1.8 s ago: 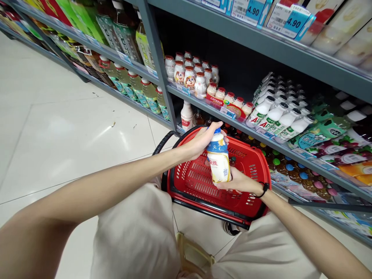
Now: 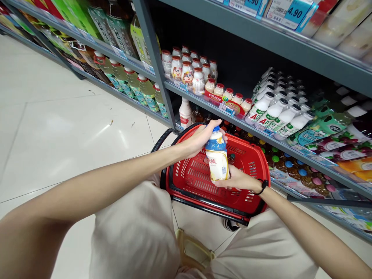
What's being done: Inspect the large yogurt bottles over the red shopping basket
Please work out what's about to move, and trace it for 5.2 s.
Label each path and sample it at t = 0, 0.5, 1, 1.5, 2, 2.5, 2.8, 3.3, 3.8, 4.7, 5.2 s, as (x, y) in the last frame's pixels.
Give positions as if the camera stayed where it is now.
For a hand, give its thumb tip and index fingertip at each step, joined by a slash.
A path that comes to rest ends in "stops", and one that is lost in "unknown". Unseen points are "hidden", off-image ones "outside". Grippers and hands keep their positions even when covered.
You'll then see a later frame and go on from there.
large white yogurt bottle with blue cap: (217, 156) (217, 156) (217, 156) (217, 156) (217, 156) (217, 142) (225, 142) (228, 137) (226, 133) (244, 134) (262, 153)
left hand: (223, 120)/(224, 136) (224, 120)/(224, 135) (224, 120)/(224, 135) (223, 120)/(225, 135) (222, 119)/(224, 134) (205, 100)/(213, 113) (210, 112)/(216, 115) (213, 109)/(215, 113) (203, 102)/(212, 109) (214, 112)/(217, 107) (217, 131)/(209, 128)
right hand: (213, 186)/(213, 177) (213, 185)/(213, 177) (214, 185)/(212, 175) (215, 185)/(212, 174) (214, 184)/(214, 177) (227, 164)/(221, 164) (242, 149)/(225, 165) (245, 147)/(226, 154) (232, 161)/(243, 143) (248, 146)/(232, 149) (230, 163)/(230, 155)

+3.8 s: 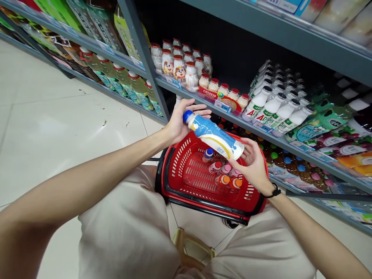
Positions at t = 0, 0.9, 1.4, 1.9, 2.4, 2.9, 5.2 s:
large white yogurt bottle with blue cap: (214, 136) (222, 132) (213, 144) (201, 156) (203, 156) (205, 154) (197, 154)
left hand: (196, 99)/(206, 106) (206, 109)/(210, 104) (212, 129)/(204, 126) (199, 156)/(201, 152) (202, 156)/(202, 151) (206, 150)/(204, 146) unknown
right hand: (229, 161)/(240, 141) (245, 144)/(228, 148) (227, 162)/(227, 154) (237, 172)/(236, 168) unknown

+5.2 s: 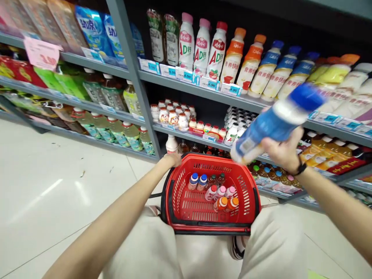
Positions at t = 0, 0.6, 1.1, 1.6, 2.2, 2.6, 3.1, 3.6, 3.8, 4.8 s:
large white yogurt bottle with blue cap: (274, 126) (223, 182) (206, 166) (207, 178) (212, 176) (214, 175) (214, 178) (218, 172) (220, 175) (211, 179)
right hand: (257, 139)/(262, 120) (221, 175)/(215, 178) (214, 176)/(208, 187) (204, 198)/(207, 194) (209, 191)/(209, 194) (207, 194)/(209, 192) (207, 201)/(207, 194) (209, 193)/(211, 191) (211, 197)/(212, 195) (215, 198)/(203, 196)

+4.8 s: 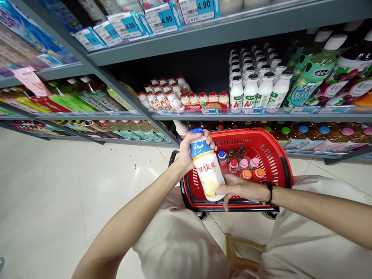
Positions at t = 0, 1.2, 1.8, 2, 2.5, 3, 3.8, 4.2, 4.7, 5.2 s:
left hand: (202, 134)/(206, 136) (199, 140)/(201, 140) (197, 131)/(210, 135) (200, 132)/(212, 137) (201, 138)/(210, 141) (202, 138)/(207, 147) stops
right hand: (214, 191)/(205, 185) (212, 190)/(213, 172) (213, 185)/(215, 174) (213, 187)/(214, 179) (212, 191)/(212, 181) (211, 193)/(212, 182) stops

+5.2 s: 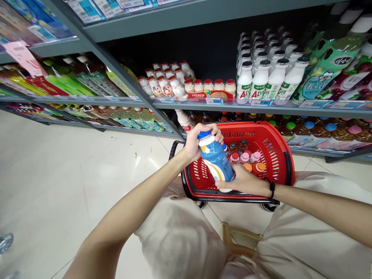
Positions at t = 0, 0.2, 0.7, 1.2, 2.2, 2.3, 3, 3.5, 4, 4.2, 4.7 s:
large white yogurt bottle with blue cap: (215, 160) (215, 161) (216, 160) (216, 161) (216, 161) (216, 161) (216, 161) (219, 159) (218, 157) (214, 150) (214, 141)
left hand: (211, 127)/(211, 136) (211, 127)/(212, 136) (212, 127)/(213, 136) (213, 127)/(213, 137) (214, 129)/(214, 138) (214, 129)/(214, 138) (212, 127)/(212, 137) (213, 119)/(214, 132) (211, 117)/(214, 128) (195, 108)/(202, 119) (188, 101)/(196, 114)
right hand: (215, 185)/(215, 175) (214, 185)/(215, 175) (215, 185)/(216, 177) (215, 185)/(216, 177) (215, 187)/(217, 179) (215, 186)/(217, 178) (212, 183)/(213, 177) (212, 181)/(214, 176) (216, 179)/(215, 177) (228, 165)/(219, 177) (225, 159)/(226, 156)

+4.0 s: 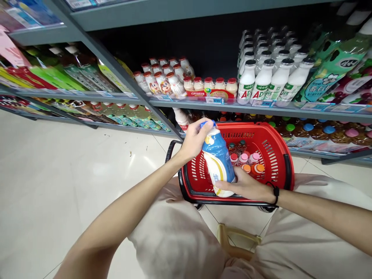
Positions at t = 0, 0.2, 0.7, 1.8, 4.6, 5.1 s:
large white yogurt bottle with blue cap: (218, 160) (213, 152) (214, 143) (211, 140) (221, 162) (221, 162)
left hand: (212, 119)/(215, 130) (196, 108)/(202, 120) (188, 101)/(197, 114) (183, 109)/(182, 120) unknown
right hand: (217, 184)/(215, 181) (230, 171)/(220, 182) (226, 164)/(227, 159) (227, 161)/(234, 145) unknown

